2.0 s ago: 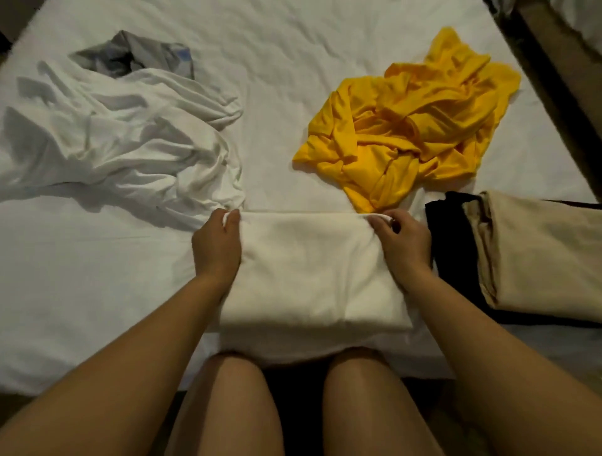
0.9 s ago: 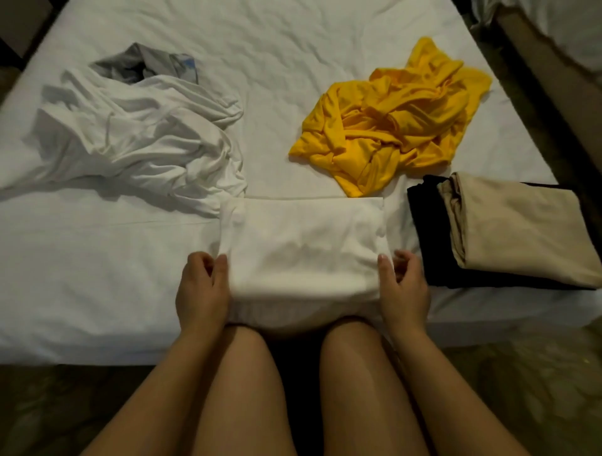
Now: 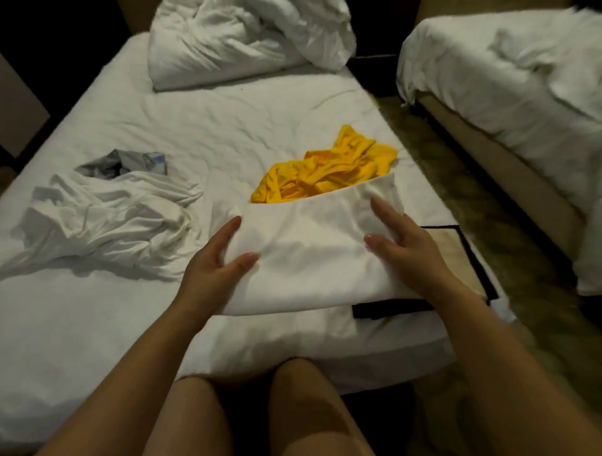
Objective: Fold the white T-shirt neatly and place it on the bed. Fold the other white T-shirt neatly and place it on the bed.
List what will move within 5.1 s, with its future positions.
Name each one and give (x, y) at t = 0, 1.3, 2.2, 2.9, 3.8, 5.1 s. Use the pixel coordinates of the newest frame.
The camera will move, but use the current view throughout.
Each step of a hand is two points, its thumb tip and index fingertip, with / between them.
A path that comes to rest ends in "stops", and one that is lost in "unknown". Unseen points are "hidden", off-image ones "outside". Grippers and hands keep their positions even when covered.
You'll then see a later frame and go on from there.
white T-shirt: (310, 254) (386, 273) (427, 261) stops
white T-shirt: (113, 224) (113, 224) (113, 224) (113, 224) (166, 253) (223, 254)
left hand: (255, 251)/(239, 213) (395, 267)/(388, 251) (276, 236)/(261, 200) (155, 267)/(135, 244) (182, 239)/(188, 251) (55, 112)/(15, 88)
right hand: (366, 237)/(372, 196) (418, 248)/(424, 223) (324, 218)/(332, 198) (176, 254)/(188, 240) (293, 190)/(279, 195) unknown

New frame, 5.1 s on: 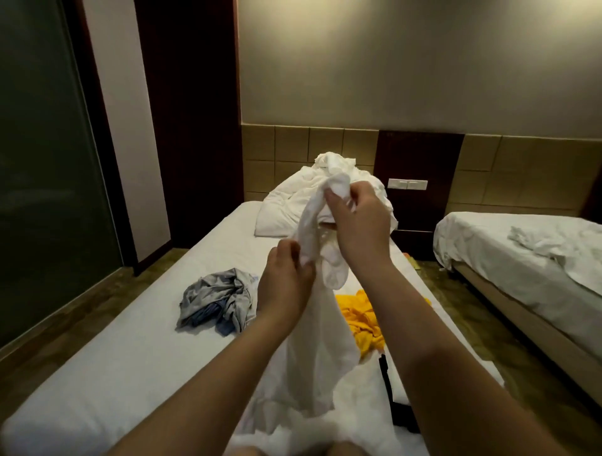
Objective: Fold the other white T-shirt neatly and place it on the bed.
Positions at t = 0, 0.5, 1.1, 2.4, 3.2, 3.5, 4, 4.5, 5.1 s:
white T-shirt: (306, 338) (310, 344) (323, 384) (295, 415) (289, 354) (304, 308) (269, 276) (304, 292) (275, 295)
left hand: (312, 257)/(301, 250) (274, 258)/(278, 269) (336, 302)/(312, 275) (313, 349)/(327, 312) (260, 228)/(244, 242) (234, 169)/(230, 179) (208, 121)/(227, 135) (225, 150)/(228, 161) (181, 153)/(189, 158)
right hand: (329, 186)/(339, 197) (361, 229)/(371, 235) (310, 274)/(317, 278) (321, 335)/(319, 332) (357, 263)/(351, 265) (353, 171)/(341, 186) (388, 117)/(391, 125) (384, 142)/(371, 154) (376, 163)/(365, 157)

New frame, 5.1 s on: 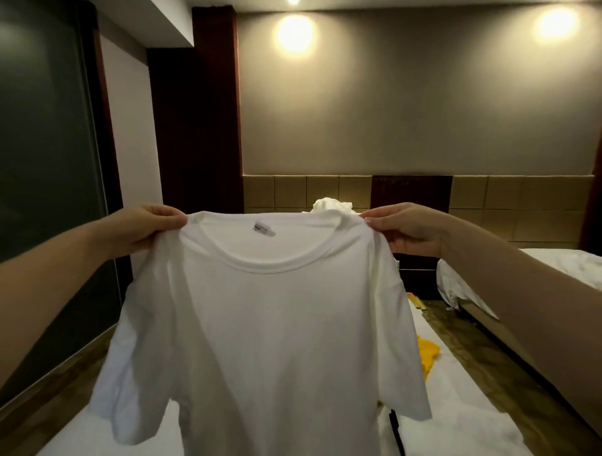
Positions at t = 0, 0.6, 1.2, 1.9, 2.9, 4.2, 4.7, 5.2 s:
white T-shirt: (277, 348) (287, 368) (304, 320) (308, 438) outside (339, 284) (326, 288) (324, 272)
left hand: (191, 224)/(198, 228) (201, 250)/(199, 252) (204, 187)/(210, 195) (296, 347)/(303, 352) (329, 377)/(327, 383) (315, 265)/(318, 273) (264, 244)/(264, 245) (247, 200)/(250, 203)
right hand: (363, 225)/(353, 221) (360, 246)/(362, 248) (375, 169)/(384, 185) (299, 349)/(300, 355) (324, 410)/(328, 376) (346, 140)/(347, 152) (368, 171)/(366, 182) (379, 150)/(379, 163)

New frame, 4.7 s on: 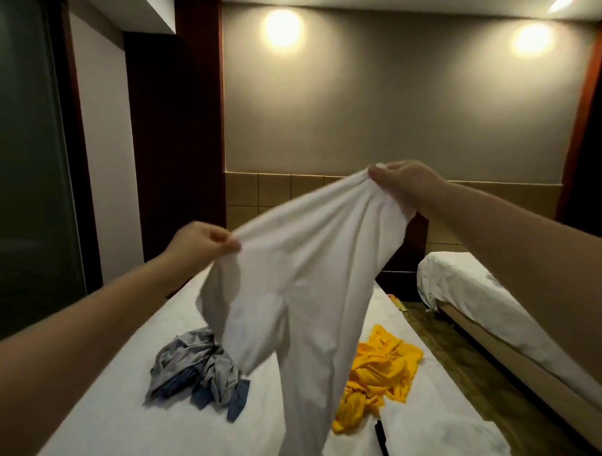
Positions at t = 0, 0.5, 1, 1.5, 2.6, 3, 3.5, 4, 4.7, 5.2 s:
white T-shirt: (315, 296) (313, 279) (312, 297) (328, 323) (298, 333) (321, 352) (306, 313) (306, 331) (312, 358) (323, 346)
left hand: (246, 246)/(247, 247) (227, 195)/(231, 198) (242, 196)/(246, 201) (229, 211)/(233, 217) (208, 174)/(219, 192) (236, 240)/(244, 228) (228, 198)/(229, 188) (226, 240)/(226, 242) (223, 243)/(227, 245) (259, 243)/(254, 245)
right hand: (365, 168)/(361, 179) (379, 143)/(378, 158) (410, 138)/(402, 148) (383, 141)/(392, 162) (368, 193)/(362, 203) (376, 221)/(385, 217) (388, 188)/(392, 168) (383, 220)/(372, 209) (389, 273)/(381, 244) (351, 237)/(356, 232)

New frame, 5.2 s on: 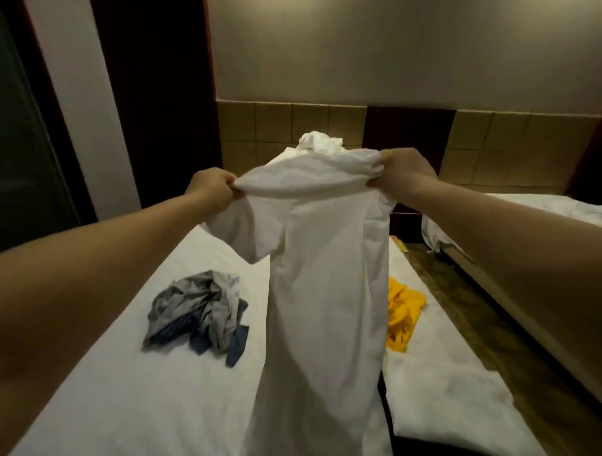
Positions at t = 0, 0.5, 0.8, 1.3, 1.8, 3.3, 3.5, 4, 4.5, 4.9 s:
white T-shirt: (325, 296) (323, 146) (295, 295) (302, 380) (304, 398) outside outside (303, 449) (297, 418) (303, 425)
left hand: (247, 186)/(242, 188) (239, 101)/(242, 98) (224, 338)/(218, 350) outside outside (240, 378)/(247, 372) (248, 370)/(250, 362) (272, 333)/(262, 333) (265, 320)/(268, 322) (258, 323)/(260, 327)
right hand: (364, 177)/(371, 172) (377, 94)/(382, 73) (367, 326)/(366, 299) outside outside (317, 378)/(311, 375) (306, 362)/(303, 360) (279, 338)/(281, 337) (260, 327)/(264, 301) (292, 330)/(296, 318)

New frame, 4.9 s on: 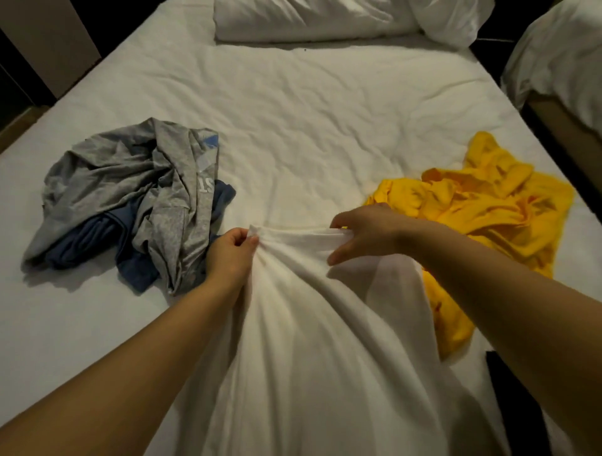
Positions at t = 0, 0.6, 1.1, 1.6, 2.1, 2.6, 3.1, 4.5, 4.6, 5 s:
white T-shirt: (325, 353) (315, 327) (313, 327) (313, 323) (314, 320) (314, 326) (308, 373) (342, 443) (344, 452) (342, 443)
left hand: (253, 233)/(258, 242) (239, 198)/(248, 203) (272, 200)/(269, 206) (251, 193)/(257, 193) (261, 192)/(253, 188) (274, 264)/(244, 223) outside/(200, 429) outside outside outside
right hand: (322, 257)/(327, 229) (372, 195)/(377, 181) (359, 206)/(362, 207) (368, 198)/(379, 199) (363, 193)/(366, 183) (364, 233)/(398, 195) outside/(422, 443) outside unknown

